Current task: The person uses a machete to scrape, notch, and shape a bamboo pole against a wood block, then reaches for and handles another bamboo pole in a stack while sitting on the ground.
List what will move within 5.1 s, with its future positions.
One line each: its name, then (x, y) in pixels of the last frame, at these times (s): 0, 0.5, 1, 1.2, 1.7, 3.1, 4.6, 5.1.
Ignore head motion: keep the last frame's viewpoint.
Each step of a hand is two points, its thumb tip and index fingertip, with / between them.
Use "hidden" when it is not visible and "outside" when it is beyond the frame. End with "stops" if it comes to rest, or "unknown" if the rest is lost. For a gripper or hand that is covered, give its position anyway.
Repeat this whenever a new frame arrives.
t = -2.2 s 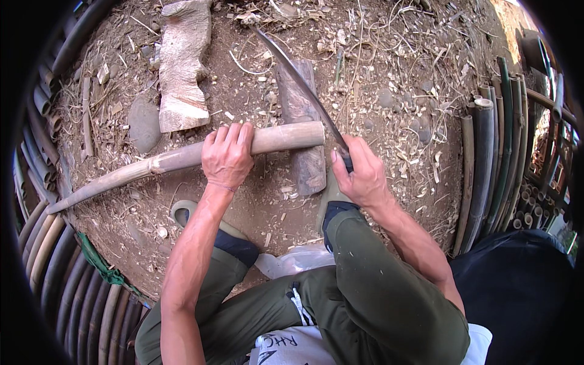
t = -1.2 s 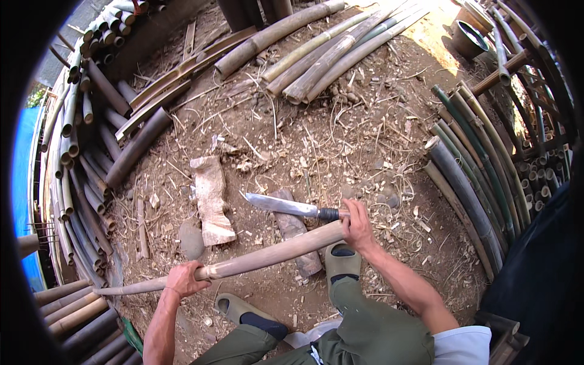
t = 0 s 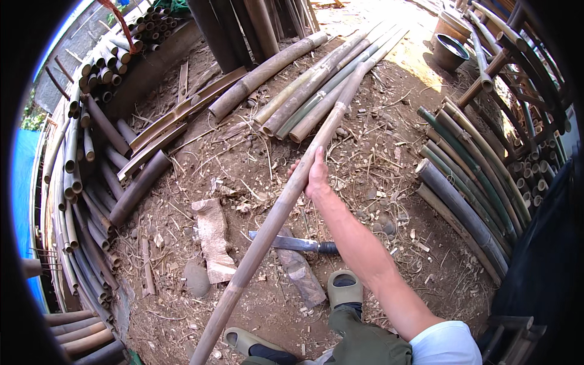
grey-brown bamboo pole: (296, 182) (307, 163) (313, 84) stops
green and yellow bamboo pole: (467, 187) (467, 187) (467, 187) (467, 187) (467, 187) (482, 217) (303, 287) (210, 335)
left hand: outside (264, 251)/(252, 223) (256, 267)/(255, 259) (269, 294)/(267, 286) (234, 309)/(230, 302) (355, 228)/(390, 192) (250, 325)/(235, 295) (218, 347)/(203, 335)
right hand: (322, 146)/(304, 155) (263, 240)/(252, 235) (284, 139)/(290, 127) (326, 204)/(327, 183) (449, 179)/(453, 166) (430, 199)/(433, 179) (263, 313)/(252, 297) (360, 256)/(368, 233)

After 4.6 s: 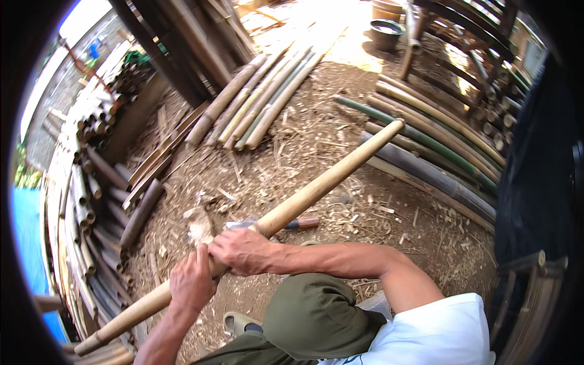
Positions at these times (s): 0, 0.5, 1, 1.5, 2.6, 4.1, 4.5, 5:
machete with wooden handle: (288, 224) (288, 224) (294, 214) (326, 195) (278, 217) (277, 209) (286, 189) (284, 210)
green and yellow bamboo pole: (251, 239) (203, 315) (225, 336) (263, 303) (270, 288) (267, 258) stops
left hand: (220, 279)/(206, 251) (212, 324)/(200, 316) (238, 336)/(223, 327) (249, 362)/(239, 356) (266, 316)/(253, 308) (278, 264)/(263, 265) (273, 258)/(268, 264) (275, 262)/(262, 263)
right hand: (228, 266)/(217, 250) (327, 231)/(328, 209) (330, 215)/(324, 202) (347, 219)/(350, 202) (293, 224)/(308, 216) (297, 210)/(314, 208) (299, 202)/(315, 201) (298, 214)/(315, 209)

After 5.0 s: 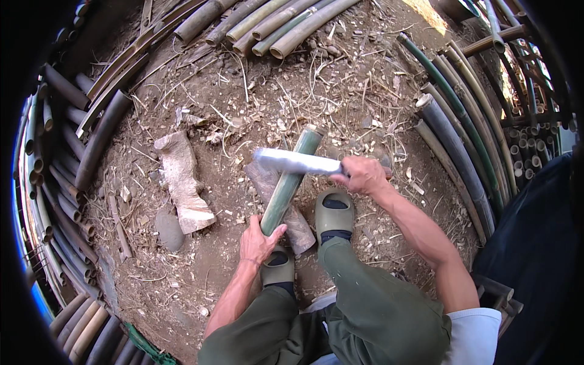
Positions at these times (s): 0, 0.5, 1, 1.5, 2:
machete with wooden handle: (318, 165) (314, 169) (372, 116) (351, 129) (318, 181)
right hand: (330, 171)/(347, 166) (336, 166)/(351, 166) (358, 140)/(367, 154) (350, 161)/(363, 168) (341, 176)/(355, 173)

